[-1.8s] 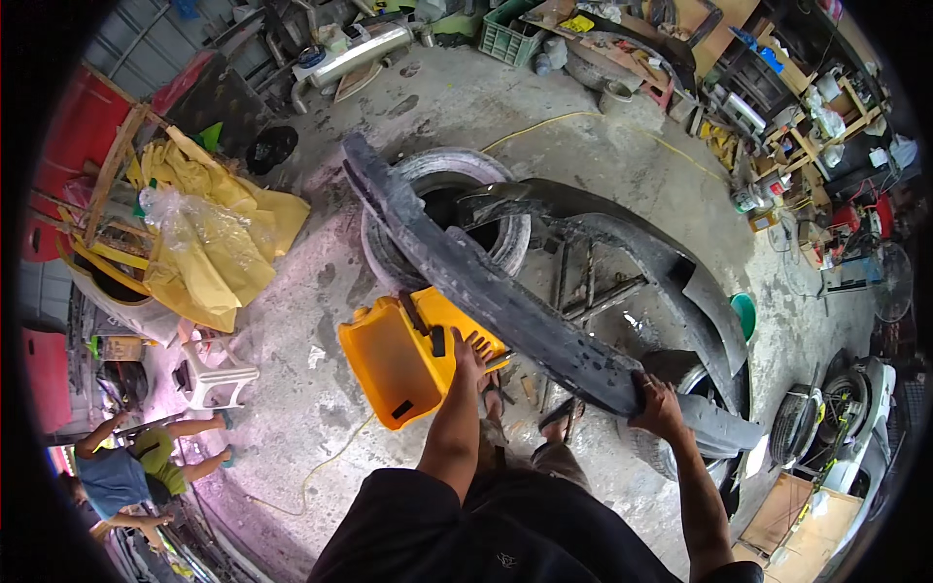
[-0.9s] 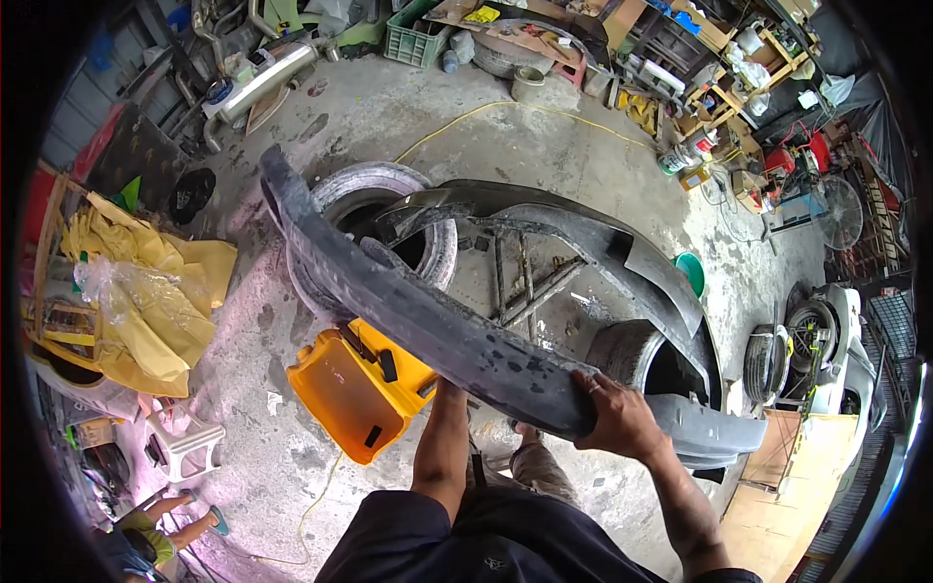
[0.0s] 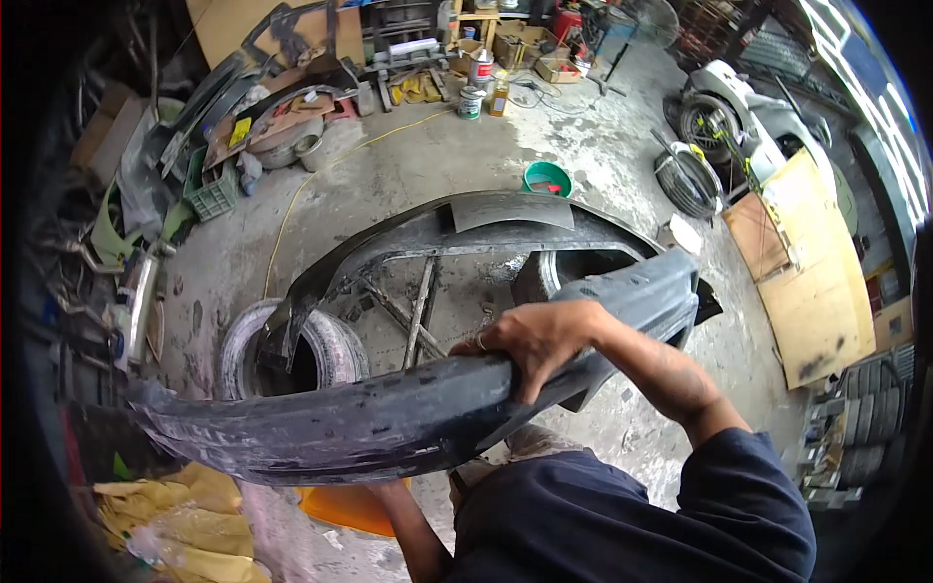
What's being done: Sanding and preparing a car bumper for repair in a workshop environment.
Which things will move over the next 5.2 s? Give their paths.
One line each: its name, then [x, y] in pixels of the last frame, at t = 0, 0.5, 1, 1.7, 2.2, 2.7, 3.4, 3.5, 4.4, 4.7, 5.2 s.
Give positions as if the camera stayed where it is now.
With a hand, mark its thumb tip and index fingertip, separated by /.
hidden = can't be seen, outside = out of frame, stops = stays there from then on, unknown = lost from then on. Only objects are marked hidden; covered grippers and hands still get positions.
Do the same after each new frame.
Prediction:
dusty grey carbon-fibre car bumper: [415, 415] [447, 366] [453, 356] [412, 377] [436, 368] [439, 361] [418, 362] stops
sanding block with dark sandpaper: [317, 456] [317, 456] [317, 456] [317, 456] [317, 456] [317, 456] [317, 456] [317, 456] [308, 490] [360, 500] [351, 494]
left hand: [342, 448]/[350, 421] [380, 452]/[389, 438] [397, 424]/[409, 416] [419, 429]/[424, 446] [446, 415]/[436, 431] [461, 387]/[461, 408] [464, 414]/[467, 423] [435, 461]/[441, 463] [323, 486]/[321, 487] [354, 496]/[354, 494] [368, 503]/[363, 501]
right hand: [525, 399]/[459, 349] [537, 324]/[506, 300] [527, 296]/[517, 272] [502, 308]/[499, 298] [521, 305]/[521, 294] [530, 281]/[528, 274] [507, 361]/[494, 333] [497, 395]/[482, 366] [451, 483]/[445, 465] [455, 497]/[447, 480] [379, 492]/[379, 487]

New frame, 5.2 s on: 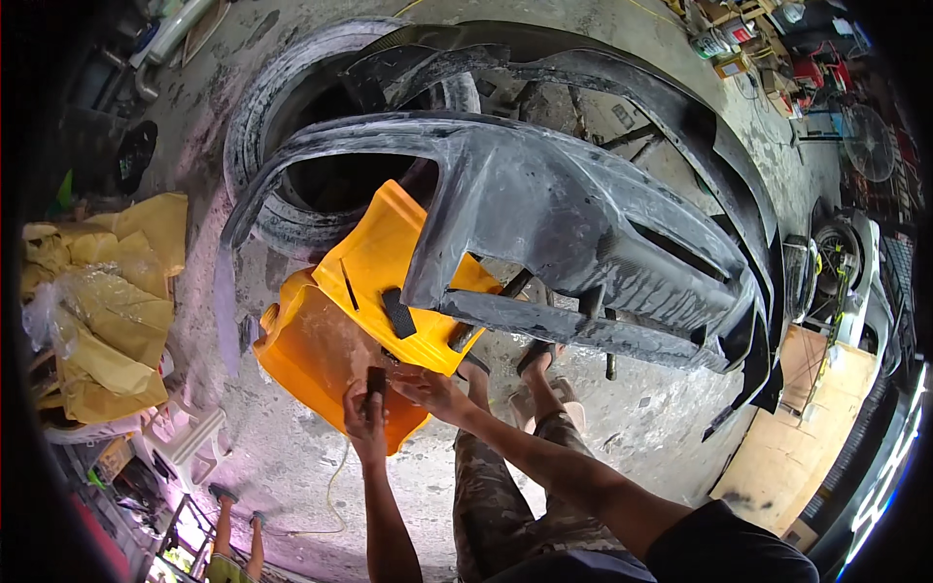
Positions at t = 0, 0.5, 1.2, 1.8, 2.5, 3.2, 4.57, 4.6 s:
sanding block with dark sandpaper: [375, 386] [391, 393] [491, 370] [487, 380] [487, 383] [348, 395] [614, 314] [613, 313]
left hand: [374, 392]/[366, 383] [381, 392]/[382, 377] [477, 372]/[475, 358] [470, 380]/[473, 373] [484, 403]/[484, 376] [329, 357]/[317, 350] [570, 313]/[577, 289] [571, 311]/[578, 288]
right hand: [401, 385]/[400, 372] [394, 366]/[387, 356] [510, 348]/[502, 340] [502, 356]/[501, 345] [487, 379]/[487, 360] [535, 359]/[574, 309] [628, 311]/[663, 249] [625, 310]/[660, 246]

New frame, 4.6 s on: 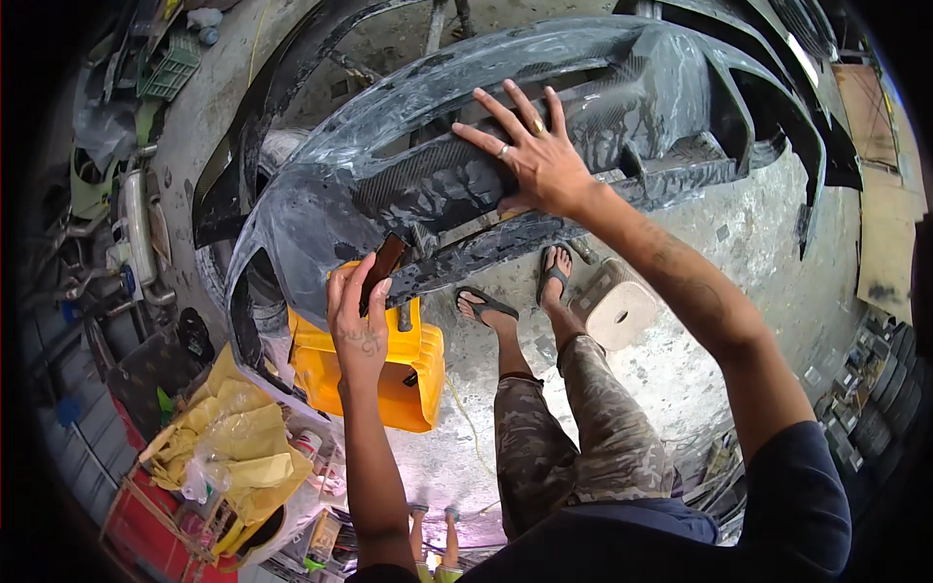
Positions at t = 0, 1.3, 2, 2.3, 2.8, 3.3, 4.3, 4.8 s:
dusty grey carbon-fibre car bumper: [466, 168] [464, 147] [469, 129] [467, 127] [457, 130] [464, 138] [491, 168] [491, 168]
sanding block with dark sandpaper: [382, 270] [346, 310] [353, 303] [376, 345] [385, 378] [334, 347] [343, 344] [379, 287]
left hand: [381, 278]/[372, 255] [360, 320]/[336, 305] [365, 308]/[343, 297] [390, 351]/[366, 343] [395, 382]/[376, 374] [341, 359]/[331, 347] [344, 358]/[334, 337] [378, 303]/[371, 278]
right hand: [508, 202]/[455, 123] [387, 306]/[381, 280] [394, 293]/[384, 271] [391, 296]/[382, 273] [354, 303]/[343, 292] [396, 307]/[389, 267] [528, 306]/[540, 286] [562, 254]/[565, 249]

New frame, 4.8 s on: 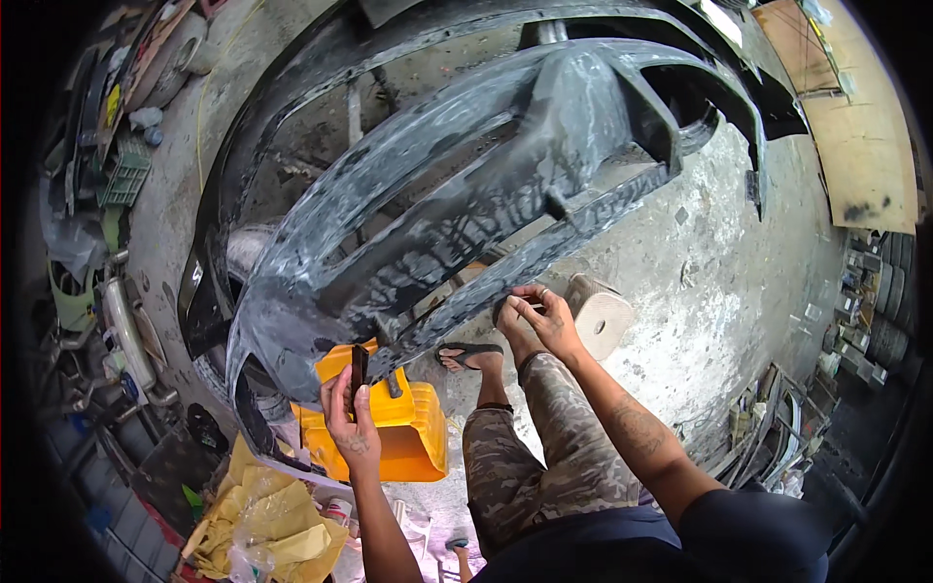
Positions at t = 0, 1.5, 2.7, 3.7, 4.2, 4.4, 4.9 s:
dusty grey carbon-fibre car bumper: [445, 226] [452, 200] [610, 266] [652, 237] [529, 454] [467, 377] [442, 373]
sanding block with dark sandpaper: [359, 373] [271, 251] [190, 462] hidden outside [230, 531] [252, 464]
left hand: [361, 387]/[350, 367] [287, 229]/[291, 235] [186, 484]/[196, 466] unknown
right hand: [514, 299]/[517, 292] [552, 139]/[559, 152] [783, 347]/[745, 258] [732, 246]/[696, 219] [656, 265]/[659, 274] [628, 244]/[629, 249] [590, 201]/[588, 207]

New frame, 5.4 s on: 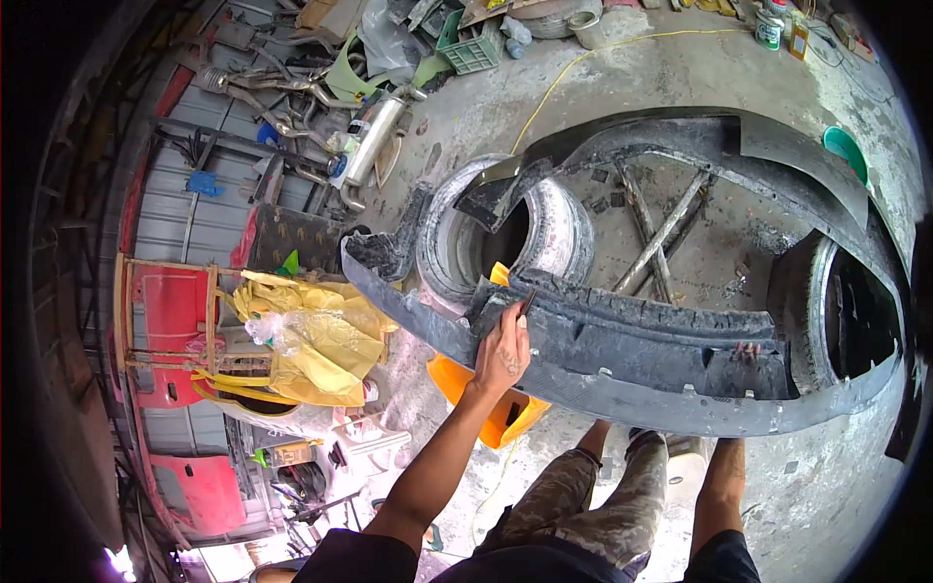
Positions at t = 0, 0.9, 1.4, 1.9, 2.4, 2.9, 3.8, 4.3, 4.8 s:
dusty grey carbon-fibre car bumper: [620, 361] [584, 355] [584, 355] [584, 355] [584, 355] [584, 355] [584, 355] [584, 355] [709, 348]
sanding block with dark sandpaper: [525, 308] [481, 369] [458, 467] [491, 434] [524, 462] [560, 489] [596, 410] [603, 417] [654, 403]
left hand: [524, 317]/[522, 299] [483, 384]/[485, 372] [460, 465]/[461, 469] [489, 434]/[495, 433] [550, 513]/[541, 507] [564, 504]/[555, 488] [589, 422]/[589, 415] [596, 422]/[596, 412] [645, 407]/[648, 394]
right hand: [761, 368]/[759, 363] [730, 452]/[720, 447] outside outside [715, 513]/[730, 509] [702, 522]/[718, 529] [664, 469]/[661, 453] [629, 439]/[627, 421] [763, 355]/[763, 343]

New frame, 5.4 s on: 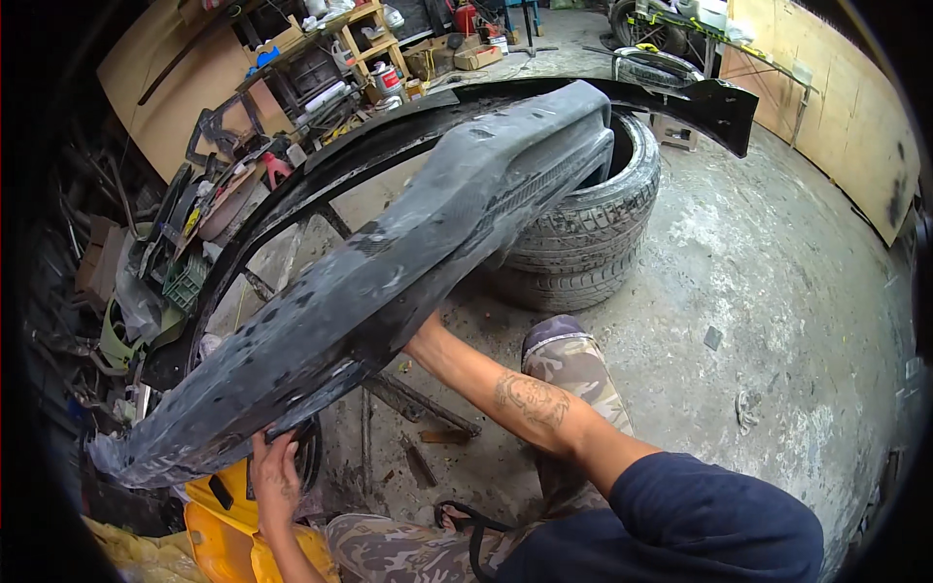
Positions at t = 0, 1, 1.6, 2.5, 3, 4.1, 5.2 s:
dusty grey carbon-fibre car bumper: [372, 291] [229, 182] [200, 161] [245, 308] [251, 331] [267, 338] [227, 174]
sanding block with dark sandpaper: [286, 442] [159, 466] [161, 500] [286, 432] [303, 409] [280, 446] [130, 504]
left hand: [287, 443]/[288, 432] [142, 470]/[138, 462] [144, 510]/[138, 497] [278, 448]/[273, 430] [299, 427]/[293, 419] [271, 460]/[261, 447] [113, 507]/[110, 498]
right hand: [410, 261]/[381, 254] [211, 283]/[222, 241] [126, 311]/[184, 227] [501, 172]/[467, 159] [500, 180]/[467, 173] [455, 235]/[425, 221] [118, 446]/[188, 305]

